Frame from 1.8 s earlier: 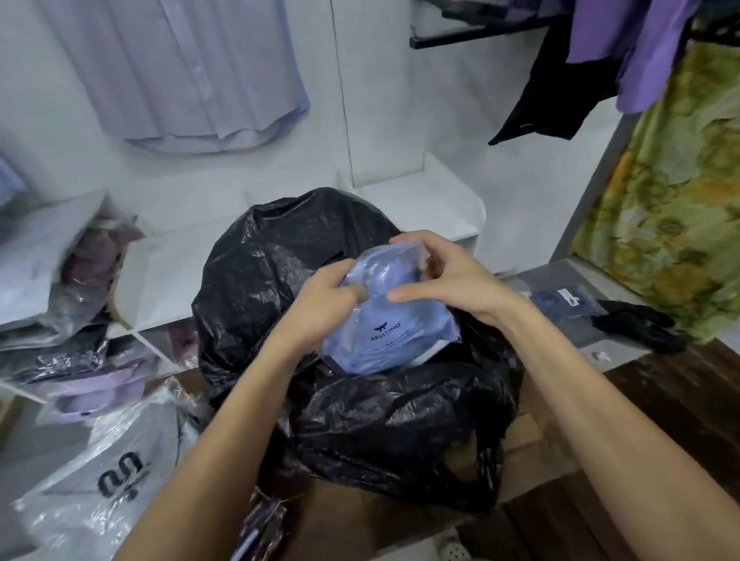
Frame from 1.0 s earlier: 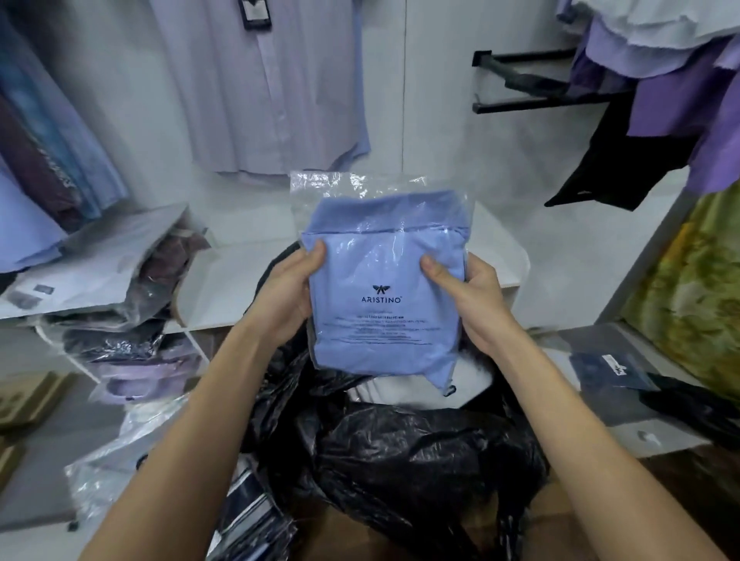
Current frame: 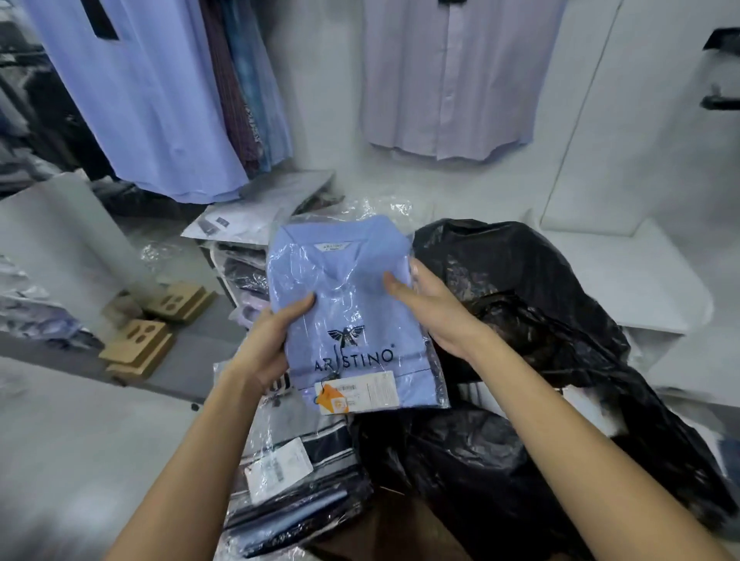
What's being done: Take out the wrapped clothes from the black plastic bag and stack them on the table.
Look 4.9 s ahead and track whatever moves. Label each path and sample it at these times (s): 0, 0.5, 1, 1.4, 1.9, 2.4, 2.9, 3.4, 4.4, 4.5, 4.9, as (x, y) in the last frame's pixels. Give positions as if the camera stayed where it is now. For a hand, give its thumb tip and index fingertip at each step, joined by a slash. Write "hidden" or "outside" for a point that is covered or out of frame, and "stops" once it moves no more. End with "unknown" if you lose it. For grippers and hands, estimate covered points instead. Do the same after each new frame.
wrapped light blue polo shirt: (350, 318) (281, 427) (343, 370) stops
large black plastic bag: (538, 382) (538, 382) (538, 382) (536, 387) (558, 399) (549, 380) (545, 374) (572, 361) (514, 367) stops
wrapped white Aristino garment: (578, 407) (578, 407) (578, 407) (578, 407) (578, 407) (578, 407) (578, 407) (578, 407) (597, 387) (596, 393) (662, 313)
left hand: (313, 304)/(320, 295) (255, 413)/(228, 396) (388, 318)/(386, 291) (578, 385)/(601, 379) (562, 389)/(616, 360) (529, 345)/(541, 329) (528, 280)/(556, 267) (583, 289)/(589, 270) (562, 355)/(566, 328) (567, 353)/(576, 343) (647, 262)/(643, 254)
right hand: (375, 293)/(380, 263) (313, 413)/(320, 355) (400, 345)/(396, 327) (565, 458)/(563, 440) (565, 424)/(616, 372) (548, 368)/(594, 301) (612, 380)/(612, 327) (657, 403)/(644, 345) (622, 382)/(628, 353) (620, 384)/(636, 353) (679, 335)/(737, 327)

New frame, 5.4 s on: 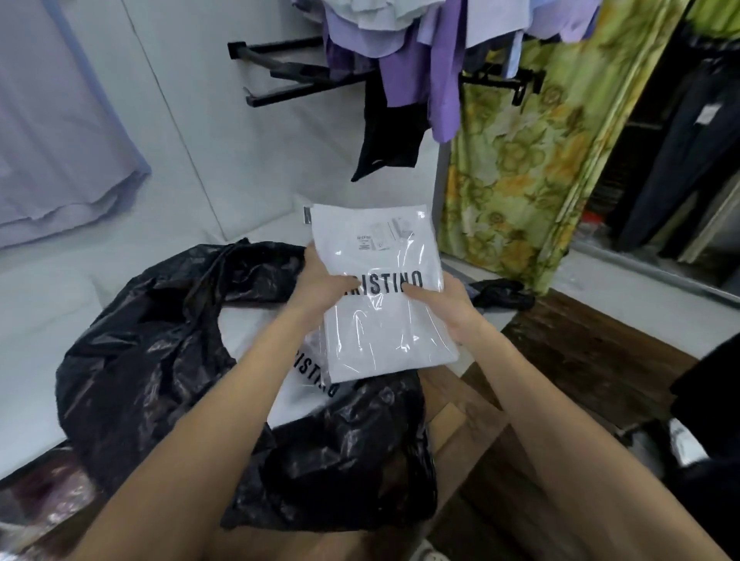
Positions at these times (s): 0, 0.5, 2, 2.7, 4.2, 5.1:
wrapped white Aristino garment: (379, 289) (444, 411) stops
wrapped white Aristino garment: (295, 370) (295, 370) (325, 351) (300, 310) (424, 253) (453, 354)
left hand: (367, 292)/(337, 255) (417, 414)/(393, 383) (311, 352)/(309, 338) (300, 273)/(305, 252) (382, 265)/(376, 247) (421, 349)/(409, 331)
right hand: (407, 295)/(415, 281) (452, 416)/(463, 402) (332, 373)/(331, 325) (353, 288)/(353, 271) (458, 235)/(454, 236) (464, 334)/(485, 315)

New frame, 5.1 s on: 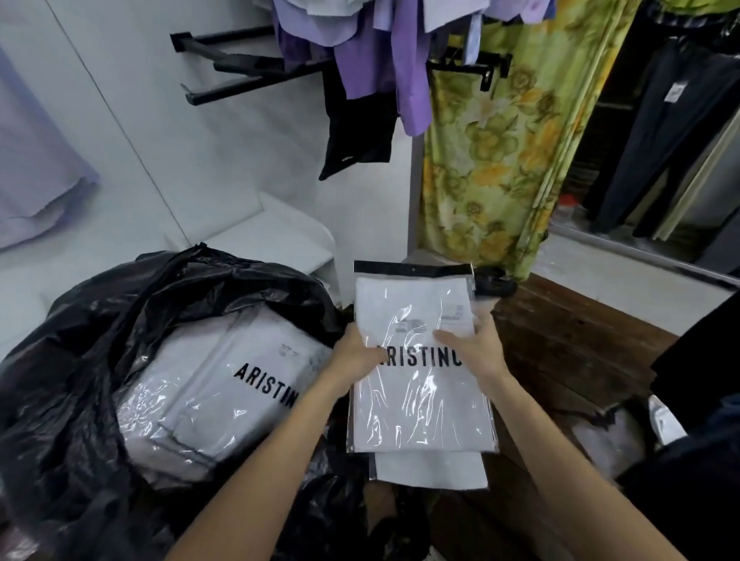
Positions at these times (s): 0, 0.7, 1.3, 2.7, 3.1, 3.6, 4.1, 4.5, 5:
wrapped white Aristino garment: (419, 361) (423, 420) (424, 413) (424, 413) hidden hidden hidden hidden hidden
wrapped white Aristino garment: (254, 384) (254, 384) (275, 379) (405, 371) (434, 420) (426, 416) stops
wrapped white Aristino garment: hidden hidden (262, 384) (262, 384) (262, 384) (262, 384) (258, 377) (264, 378) (286, 382)
left hand: (389, 355)/(378, 335) (316, 373)/(318, 352) (274, 399)/(246, 393) (372, 372)/(360, 347) (381, 412)/(375, 381) (266, 377)/(230, 352) (266, 381)/(217, 361) (270, 369)/(219, 354) (278, 383)/(281, 371)
right hand: (434, 335)/(455, 314) (407, 382)/(415, 357) (287, 401)/(286, 377) (421, 356)/(441, 331) (444, 412)/(474, 376) (345, 387)/(355, 349) (308, 396)/(320, 362) (319, 391)/(329, 358) (324, 377)/(335, 350)

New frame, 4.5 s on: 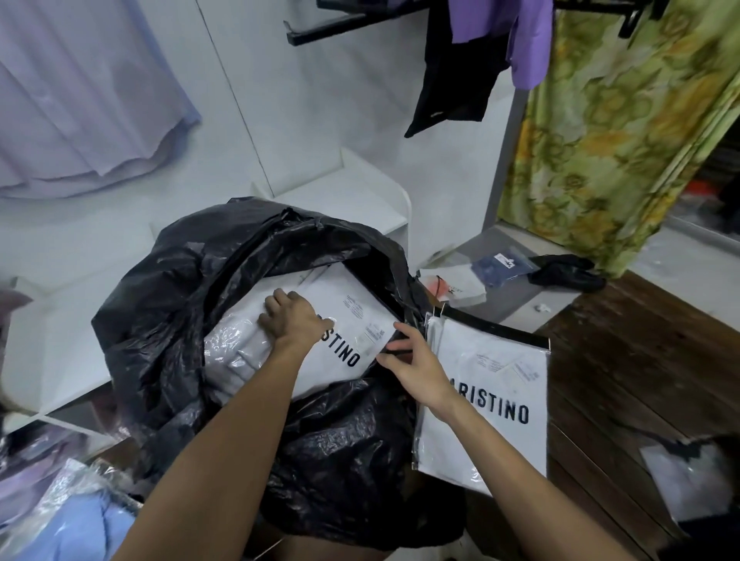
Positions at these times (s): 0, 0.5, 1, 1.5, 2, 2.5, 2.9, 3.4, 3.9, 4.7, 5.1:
wrapped white Aristino garment: (330, 332) (350, 340) (351, 224) (448, 317) (486, 405) (485, 401) (485, 401) (485, 401) (485, 401) (485, 401) hidden
wrapped white Aristino garment: hidden hidden (297, 366) (297, 366) (297, 366) (297, 366) (337, 328) (339, 334) (324, 329) (466, 337) (495, 407)
left hand: (333, 324)/(290, 302) (341, 340)/(344, 328) (318, 248)/(314, 220) (416, 313)/(398, 282) (442, 383)/(441, 361) (318, 316)/(300, 292) (324, 332)/(291, 302) (319, 322)/(294, 303) (337, 302)/(329, 316) (437, 326)/(418, 295) (465, 388)/(435, 353)
right hand: (379, 354)/(392, 324) (386, 342)/(399, 317) (389, 308)/(403, 281) (481, 313)/(494, 294) (509, 403)/(542, 382) (423, 353)/(431, 325) (394, 351)/(402, 322) (387, 352)/(397, 325) (382, 321)/(416, 298) (490, 346)/(498, 336) (516, 417)/(548, 404)

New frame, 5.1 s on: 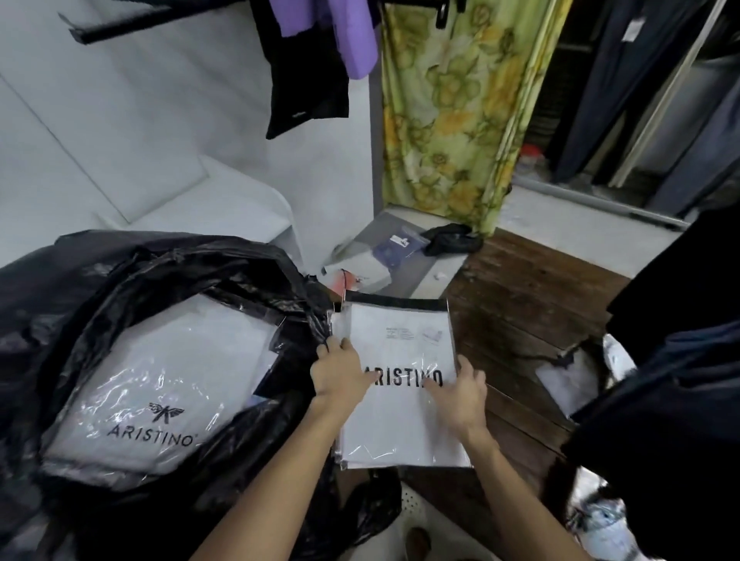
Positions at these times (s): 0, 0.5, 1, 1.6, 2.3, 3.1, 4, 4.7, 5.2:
wrapped white shirt with winged logo: (168, 387) (168, 387) (193, 372) (269, 368) (296, 312) (383, 341) (393, 379) stops
wrapped white Aristino garment: hidden hidden hidden (131, 387) (131, 387) (131, 387) (131, 387) (200, 371) (182, 301)
left hand: (377, 372)/(342, 347) (228, 352)/(211, 333) (180, 359)/(164, 344) (214, 293)/(205, 287) (319, 285)/(316, 260) (351, 326)/(338, 307) (219, 350)/(200, 328) (219, 359)/(214, 359) (148, 329)/(158, 301)
right hand: (426, 383)/(449, 362) (298, 366)/(298, 346) (222, 360)/(231, 346) (280, 320)/(262, 325) (368, 277)/(364, 269) (404, 316)/(413, 299) (329, 353)/(335, 324) (252, 362)/(265, 336) (275, 329)/(270, 310)

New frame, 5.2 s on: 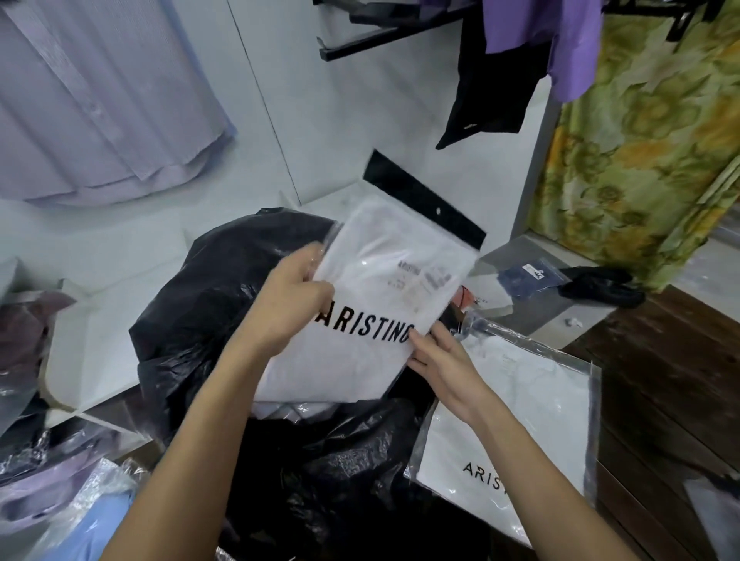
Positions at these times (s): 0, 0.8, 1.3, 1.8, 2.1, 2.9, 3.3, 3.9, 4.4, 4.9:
wrapped white Aristino garment: (364, 295) (503, 395) (514, 426) (515, 427) (515, 427) (515, 427) (515, 427) hidden hidden hidden
wrapped white Aristino garment: (317, 343) (317, 343) (317, 343) (336, 342) (332, 338) (382, 338) (406, 268) (528, 434) (524, 426) (524, 426)
left hand: (320, 306)/(330, 284) (472, 371)/(456, 338) (470, 379)/(455, 355) (325, 330)/(312, 308) (316, 339)/(288, 306) (347, 342)/(354, 343) (359, 293)/(355, 257) (486, 410)/(479, 376) (383, 341)/(375, 319) (313, 338)/(294, 322)
right hand: (410, 335)/(407, 315) (528, 389)/(546, 388) (533, 417)/(569, 392) (392, 367)/(396, 346) (377, 365)/(381, 343) (409, 343)/(412, 339) (452, 308)/(449, 290) (558, 437)/(595, 433) (474, 381)/(485, 359) (400, 365)/(405, 341)

